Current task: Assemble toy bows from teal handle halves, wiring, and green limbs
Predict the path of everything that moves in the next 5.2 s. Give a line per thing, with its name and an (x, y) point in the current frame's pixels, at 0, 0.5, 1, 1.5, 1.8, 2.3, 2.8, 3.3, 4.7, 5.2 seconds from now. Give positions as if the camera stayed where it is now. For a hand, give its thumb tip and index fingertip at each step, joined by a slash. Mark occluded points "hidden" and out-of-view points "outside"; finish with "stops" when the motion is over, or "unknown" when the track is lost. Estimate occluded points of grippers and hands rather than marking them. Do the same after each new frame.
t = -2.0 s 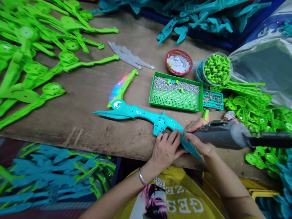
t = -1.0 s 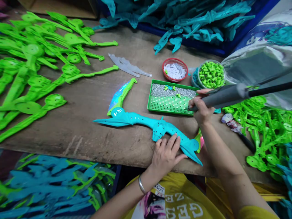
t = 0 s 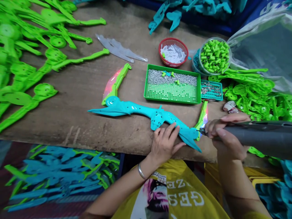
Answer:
teal toy bow with green limbs: (158, 117) (167, 119) (172, 122) (171, 122) (171, 121) (176, 128) (177, 128) (178, 128) (177, 126) (178, 125)
grey electric screwdriver: (251, 135) (238, 128) (220, 135) (212, 132) (207, 120) (219, 79) (212, 77) (215, 75) (205, 75) (238, 112)
left hand: (185, 143)/(180, 128) (166, 136)/(164, 128) (171, 137)/(169, 129) (171, 137)/(169, 130) (172, 137)/(169, 132) (170, 132)/(172, 119) (168, 130)/(169, 122) (187, 140)/(184, 121) (174, 145)/(181, 137) (173, 145)/(180, 136)
right hand: (220, 130)/(226, 122) (198, 122)/(203, 116) (183, 130)/(186, 125) (175, 132)/(179, 127) (173, 135)/(174, 126) (187, 83)/(193, 76) (184, 80)/(190, 74) (186, 79)/(191, 73) (178, 80)/(184, 78) (194, 113)/(200, 103)

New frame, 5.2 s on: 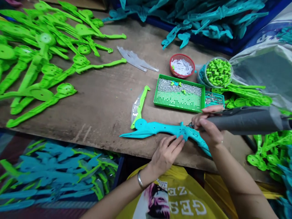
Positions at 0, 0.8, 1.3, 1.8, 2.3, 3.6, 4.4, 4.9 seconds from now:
teal toy bow with green limbs: (182, 131) (180, 131) (181, 131) (181, 131) (177, 131) (181, 131) (174, 126) (175, 128)
grey electric screwdriver: (240, 120) (207, 117) (202, 88) (196, 85) (183, 124) (182, 80) (87, 111) hidden
right hand: (201, 119)/(206, 111) (180, 129)/(181, 120) (181, 91)/(187, 86) (179, 89)/(184, 85) (167, 125)/(172, 116) (168, 86)/(173, 84) (126, 117)/(132, 108) (134, 115)/(136, 107)

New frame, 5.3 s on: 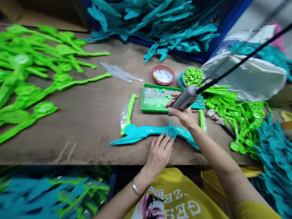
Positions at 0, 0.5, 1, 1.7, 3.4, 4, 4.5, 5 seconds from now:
teal toy bow with green limbs: (170, 131) (170, 135) (174, 163) (180, 171) (184, 180) (185, 181) (179, 173) (169, 151)
grey electric screwdriver: (184, 100) (191, 99) stops
hammer with cloth-wrapped head: (221, 123) (224, 123) (226, 126) (291, 122) (176, 157) (158, 164) (219, 129) (217, 124)
left hand: (171, 146)/(174, 139) (159, 136)/(163, 126) (158, 165)/(172, 153) (166, 174)/(177, 161) (170, 179)/(183, 167) (172, 179)/(175, 178) (162, 176)/(174, 157) (153, 151)/(165, 139)
right hand: (167, 111)/(171, 100) (225, 126)/(224, 121) (226, 126)/(226, 127) (274, 118)/(271, 125) (176, 163)/(167, 149) (158, 167)/(142, 159) (214, 129)/(211, 124) (212, 125)/(209, 125)

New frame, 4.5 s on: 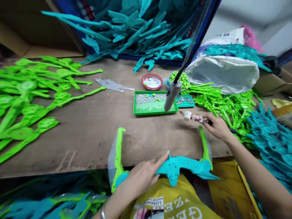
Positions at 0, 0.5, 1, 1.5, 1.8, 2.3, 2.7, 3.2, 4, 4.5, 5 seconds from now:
teal toy bow with green limbs: (172, 168) (161, 148) (150, 140) (142, 134) (145, 138) (142, 142) (137, 138) (126, 134) (121, 136) (123, 133) (123, 131)
left hand: (157, 173)/(167, 153) (146, 150)/(157, 138) (186, 162)/(183, 160) (180, 147)/(179, 147) (185, 149)/(183, 145) (185, 152)/(186, 147) (151, 139)/(155, 138) (141, 134)/(144, 133) (148, 147)/(141, 137) (149, 144)/(140, 135) (137, 147)/(134, 142)
right hand: (203, 123)/(200, 118) (200, 119)/(198, 119) (193, 116)/(190, 117) (206, 124)/(203, 128) (208, 124)/(207, 131) (217, 132)/(215, 136) (209, 143)/(206, 142) (180, 138)/(173, 134) (146, 145)/(139, 145) (144, 144)/(136, 140) (145, 144)/(135, 137)

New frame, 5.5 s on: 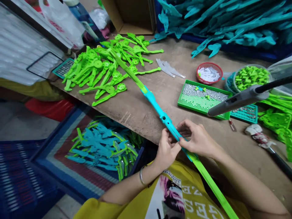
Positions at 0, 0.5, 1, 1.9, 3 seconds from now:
teal toy bow with green limbs: (165, 119) (165, 118) (167, 116) (172, 118) (171, 119)
grey electric screwdriver: (238, 100) (238, 100) (238, 100) (239, 100) (226, 126)
left hand: (186, 143)/(176, 129) (184, 142)/(174, 126) (183, 139)/(173, 124) (190, 131)/(184, 123) (191, 131)/(184, 124)
right hand: (182, 139)/(178, 131) (179, 139)/(176, 128) (178, 137)/(176, 126) (215, 112)/(230, 99) (235, 144)/(206, 110)

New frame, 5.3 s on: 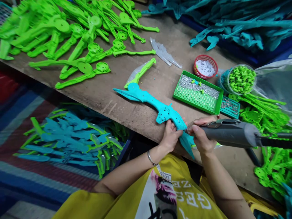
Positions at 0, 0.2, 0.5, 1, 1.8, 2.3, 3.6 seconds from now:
teal toy bow with green limbs: (165, 113) (165, 113) (164, 112) (165, 115) (174, 111) stops
grey electric screwdriver: hidden (229, 133) (265, 130) (250, 108) (255, 104) stops
left hand: (188, 130)/(178, 118) (187, 130)/(178, 120) (185, 132)/(179, 121) (186, 122)/(181, 123) (192, 115)/(187, 120) (191, 112)/(186, 118) (192, 120)/(188, 124)

